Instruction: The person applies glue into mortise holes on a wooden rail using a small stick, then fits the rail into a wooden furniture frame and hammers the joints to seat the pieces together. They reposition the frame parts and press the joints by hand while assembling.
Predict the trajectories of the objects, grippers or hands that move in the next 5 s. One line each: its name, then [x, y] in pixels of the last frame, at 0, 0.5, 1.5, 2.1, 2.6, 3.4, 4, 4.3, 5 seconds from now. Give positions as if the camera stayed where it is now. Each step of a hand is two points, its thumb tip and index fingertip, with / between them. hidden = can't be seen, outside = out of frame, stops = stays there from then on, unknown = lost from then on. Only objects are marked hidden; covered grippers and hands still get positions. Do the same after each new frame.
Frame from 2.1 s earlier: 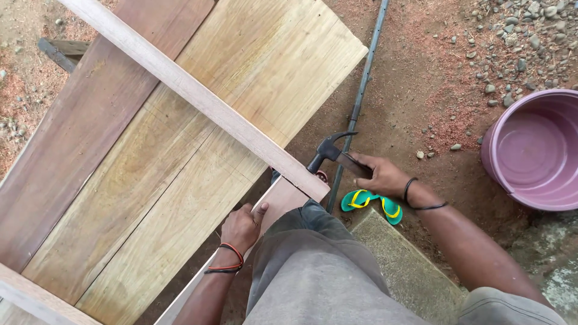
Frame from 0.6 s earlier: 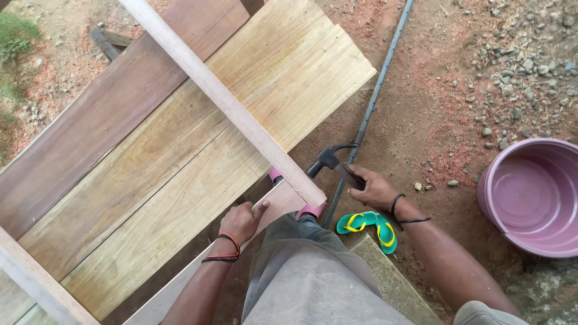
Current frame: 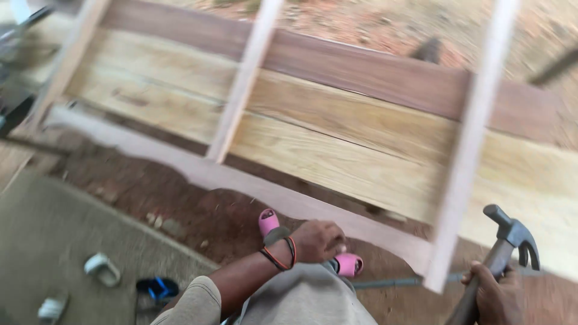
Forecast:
claw hammer: [495, 262] [357, 132] [341, 132] [153, 59] [50, 44] stops
straight wooden rail with mortises: [74, 50] [74, 50] [74, 50] [103, 15] [74, 20] [24, 161] [24, 140] [98, 89] [137, 22]
left hand: [341, 248]/[338, 239] [197, 282]/[192, 281] outside [106, 61]/[98, 46] [71, 50]/[61, 43] outside outside outside/[14, 54] outside
right hand: [475, 260]/[481, 262] [361, 140]/[374, 133] [358, 99]/[364, 103] [190, 85]/[207, 69] [127, 132]/[133, 120] [50, 181]/[17, 159] [41, 237]/[46, 235] [48, 196]/[73, 196] [19, 162]/[57, 174]

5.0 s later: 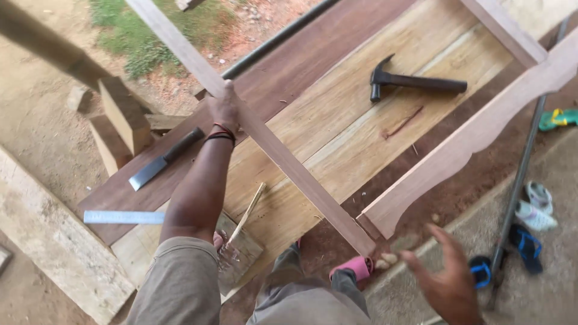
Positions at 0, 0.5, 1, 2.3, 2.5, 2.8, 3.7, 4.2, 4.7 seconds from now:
straight wooden rail with mortises: [242, 116] [238, 122] [251, 139] [236, 144] [241, 145] [263, 145] [300, 169] [297, 171] [298, 178]
wooden frame with scalloped board: [533, 83] [533, 83] [533, 83] [533, 83] [533, 83] [468, 169] [482, 167] [477, 164] [468, 162]
left hand: [230, 79]/[220, 85] [230, 98]/[210, 98] [240, 109]/[215, 109] [287, 208]/[279, 198] [328, 252]/[326, 255] [320, 235]/[330, 231] [337, 233]/[342, 233] [335, 235]/[344, 239] [342, 237]/[347, 238]
right hand: [407, 257]/[433, 229] [360, 274]/[352, 266] [353, 270]/[348, 265] [352, 269]/[345, 265] [380, 251]/[366, 253] [394, 220]/[381, 225] [389, 221]/[381, 209] [391, 219]/[382, 208] [393, 217]/[386, 206]

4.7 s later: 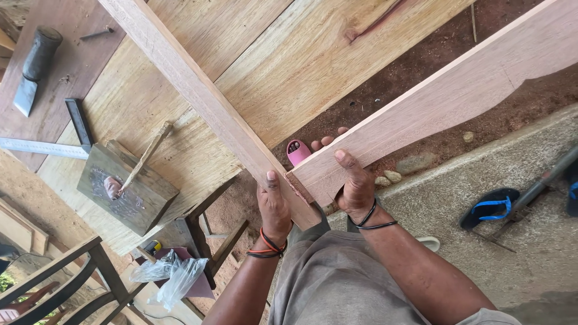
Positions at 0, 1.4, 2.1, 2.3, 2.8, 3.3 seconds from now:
straight wooden rail with mortises: [194, 90] [194, 95] [200, 74] [191, 50] [191, 2] [183, 6]
wooden frame with scalloped board: [470, 86] [391, 44] [366, 3] [342, 4] outside outside
left hand: [268, 174]/[284, 169] [298, 179]/[288, 163] [239, 157]/[288, 123] [235, 138]/[296, 114] [256, 107]/[304, 106] [260, 111]/[300, 109]
right hand: [338, 155]/[341, 130] [337, 154]/[338, 131] [368, 114]/[353, 90] [361, 109]/[352, 87] [374, 87]/[362, 73] [374, 82]/[363, 68]

